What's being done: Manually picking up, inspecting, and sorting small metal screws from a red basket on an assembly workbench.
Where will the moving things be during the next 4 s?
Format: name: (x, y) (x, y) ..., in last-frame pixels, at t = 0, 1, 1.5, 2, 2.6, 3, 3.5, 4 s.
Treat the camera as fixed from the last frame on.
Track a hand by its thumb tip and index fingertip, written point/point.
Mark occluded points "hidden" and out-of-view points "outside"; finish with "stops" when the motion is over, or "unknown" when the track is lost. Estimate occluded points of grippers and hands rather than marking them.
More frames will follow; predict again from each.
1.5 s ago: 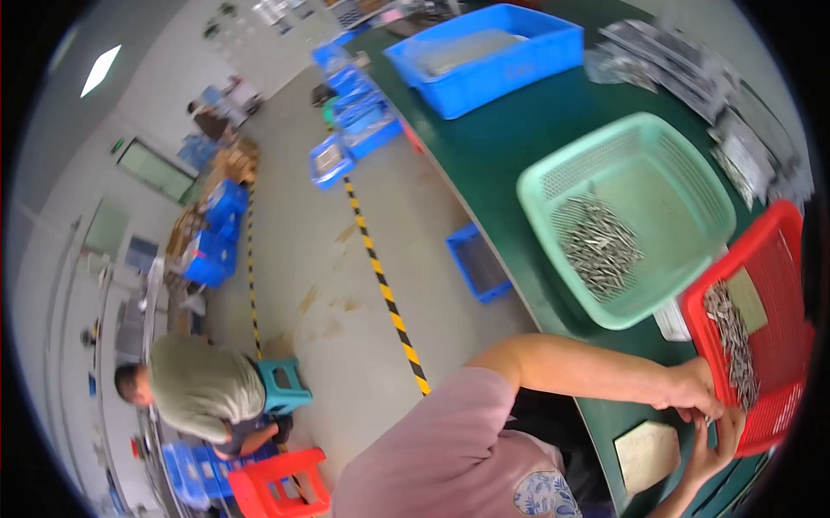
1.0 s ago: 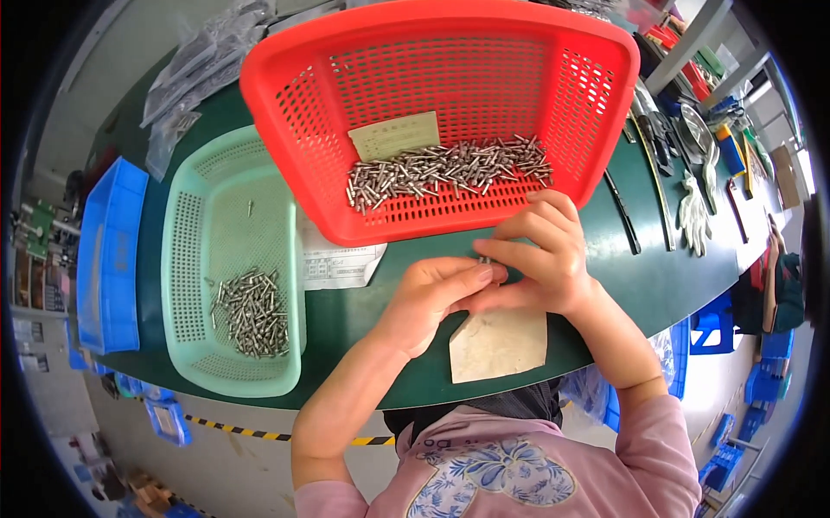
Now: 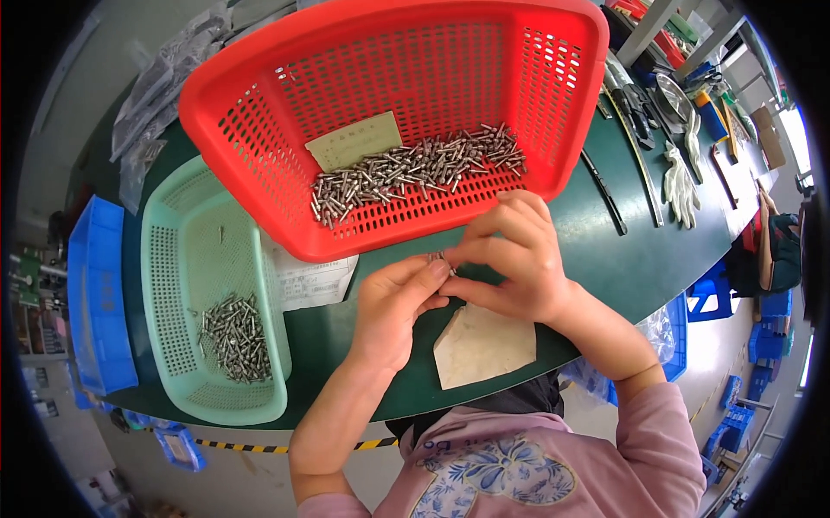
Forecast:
small bunch of metal screws: (438, 259) (464, 283) (469, 314) (469, 303) (464, 301) (459, 301) (451, 298) (469, 323)
left hand: (433, 264)/(449, 261) (430, 283)/(443, 267) (450, 302)/(476, 290) (401, 274)/(412, 261) (444, 311)/(473, 304) (466, 313)/(476, 310) (458, 306)/(464, 279) (457, 300)/(476, 290)
right hand: (459, 283)/(459, 255) (460, 297)/(460, 259) (462, 333)/(455, 294) (463, 335)/(454, 283) (456, 318)/(450, 278) (455, 306)/(450, 270) (454, 304)/(454, 237) (471, 349)/(449, 308)

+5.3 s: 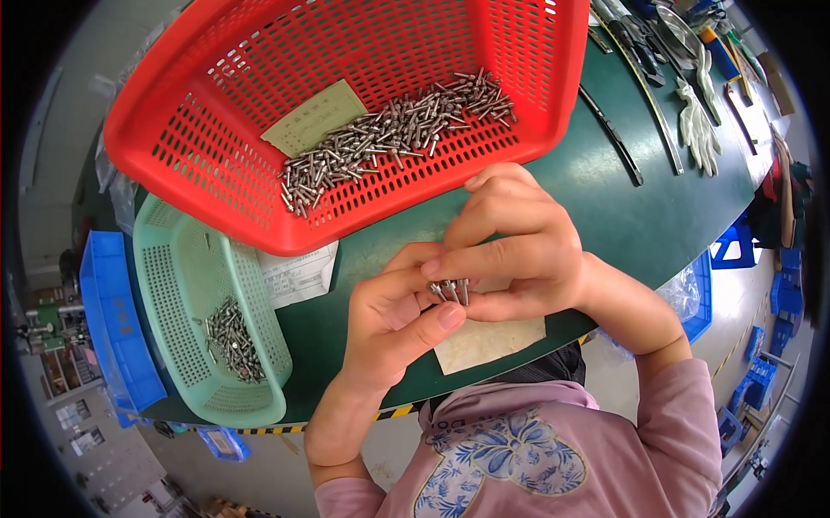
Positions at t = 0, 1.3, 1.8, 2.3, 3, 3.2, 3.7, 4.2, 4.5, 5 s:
small bunch of metal screws: (450, 290) (413, 282) hidden hidden hidden hidden hidden hidden hidden hidden
small bunch of metal screws: hidden hidden hidden hidden (403, 227) (401, 223) (387, 220) (374, 218) (414, 227) (427, 257)
left hand: (452, 308)/(467, 284) (425, 303)/(429, 273) (227, 342)/(208, 328) (363, 215)/(352, 205) (396, 226)/(414, 214) (382, 217)/(396, 206) (388, 222)/(401, 205) (387, 219)/(382, 203) (411, 233)/(406, 218) (427, 262)/(431, 256)
right hand: (456, 301)/(436, 268) (452, 273)/(428, 242) (452, 207)/(465, 210) (410, 154)/(406, 145) (441, 209)/(435, 200) (429, 136)/(425, 126) (424, 232)/(429, 218) (422, 149)/(428, 145) (436, 212)/(444, 204) (447, 261)/(417, 236)

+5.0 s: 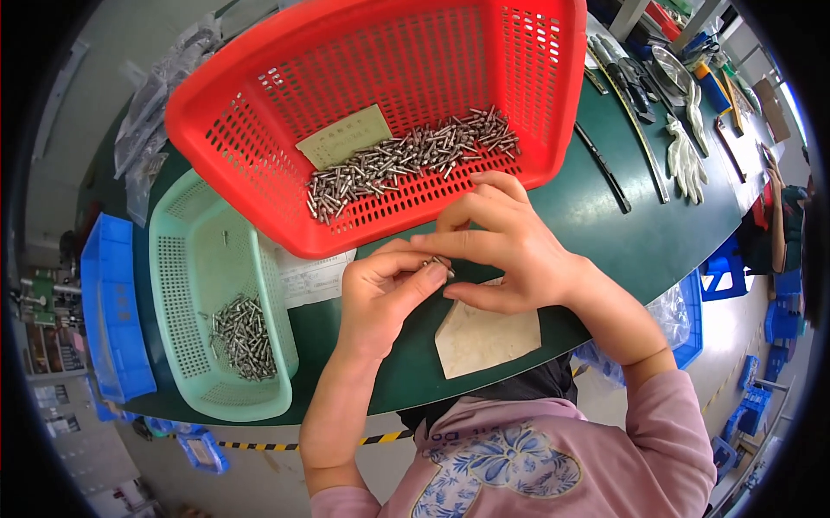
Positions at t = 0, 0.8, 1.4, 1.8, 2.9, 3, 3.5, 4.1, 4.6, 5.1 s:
small bunch of metal screws: (438, 265) (454, 276) (460, 281) (460, 308) (422, 275) (423, 274) (424, 269) (460, 291) (457, 292) (448, 288)
left hand: (439, 269)/(442, 265) (433, 268)/(452, 272) (424, 280)/(427, 262) (450, 297)/(465, 278) (439, 291)/(445, 264) (438, 290)/(443, 262) (438, 282)/(444, 262) (449, 293)/(463, 260) (451, 302)/(468, 282) (461, 300)/(471, 278)
right hand: (457, 269)/(433, 243) (448, 285)/(441, 254) (457, 301)/(450, 263) (453, 328)/(440, 289) (453, 323)/(449, 287) (451, 320)/(449, 287) (449, 311)/(447, 287) (449, 313)/(439, 279) (442, 295)/(442, 262) (449, 290)/(442, 246)

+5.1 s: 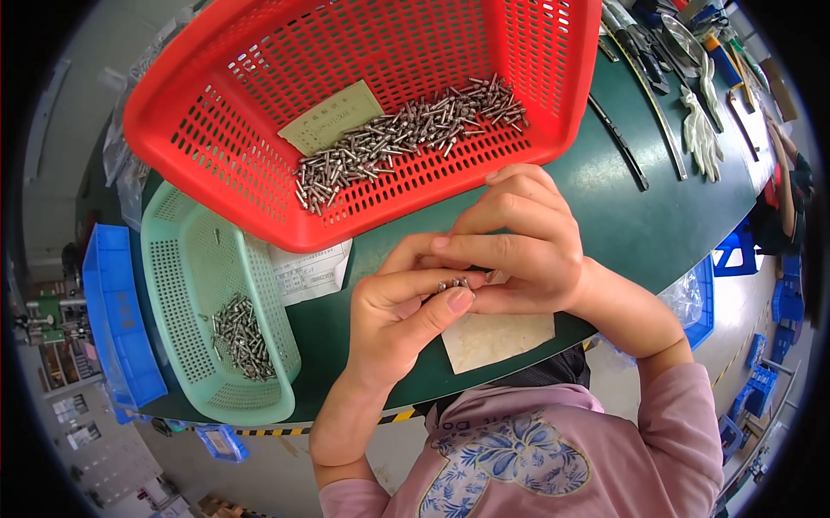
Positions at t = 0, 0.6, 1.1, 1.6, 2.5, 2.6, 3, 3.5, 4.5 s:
small bunch of metal screws: (453, 284) (268, 314) hidden hidden hidden hidden hidden hidden hidden
small bunch of metal screws: hidden hidden hidden hidden (395, 209) (413, 219) (443, 230) hidden hidden
left hand: (466, 297)/(477, 271) (268, 308)/(253, 294) (296, 280)/(276, 261) (410, 225)/(399, 210) (394, 210)/(420, 210) (395, 214)/(423, 211) (428, 226)/(454, 220) (503, 204)/(507, 205) (327, 176)/(303, 161)
right hand: (454, 285)/(443, 240) (507, 169)/(494, 150) (439, 153)/(432, 134) (436, 142)/(435, 137) (425, 198)/(423, 191) (433, 227)/(431, 224) (459, 245)/(439, 204) (503, 195)/(488, 169) (412, 234)/(427, 210)

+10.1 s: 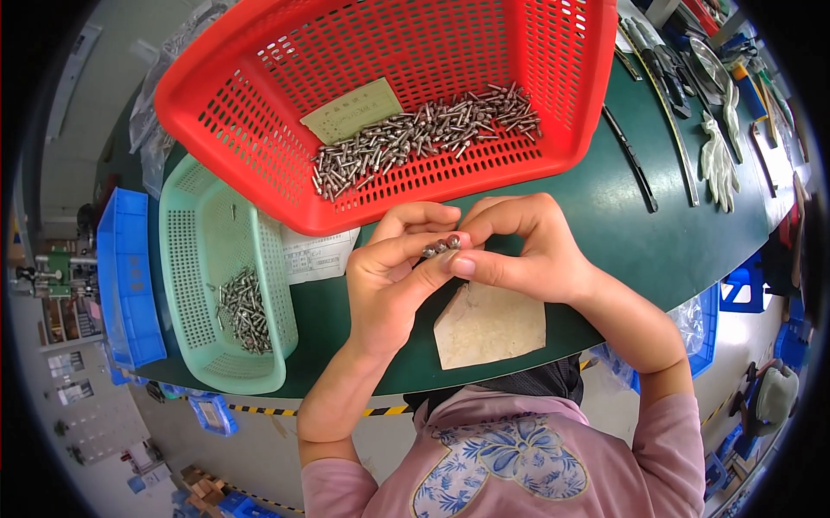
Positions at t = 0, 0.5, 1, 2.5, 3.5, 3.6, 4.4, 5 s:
small bunch of metal screws: (441, 246) (470, 264) (468, 272) (247, 290) hidden hidden hidden hidden
left hand: (458, 265)/(463, 235) (457, 267)/(471, 229) (462, 281)/(479, 274) (251, 294)/(245, 284) (391, 163)/(386, 157) (394, 164)/(389, 158) (408, 159)/(406, 153) (453, 266)/(448, 254)
right hand: (452, 269)/(459, 256) (460, 288)/(457, 253) (454, 268)/(452, 236) (474, 251)/(461, 221) (461, 232)/(453, 220) (460, 233)/(454, 222) (458, 232)/(453, 221) (452, 279)/(444, 273)

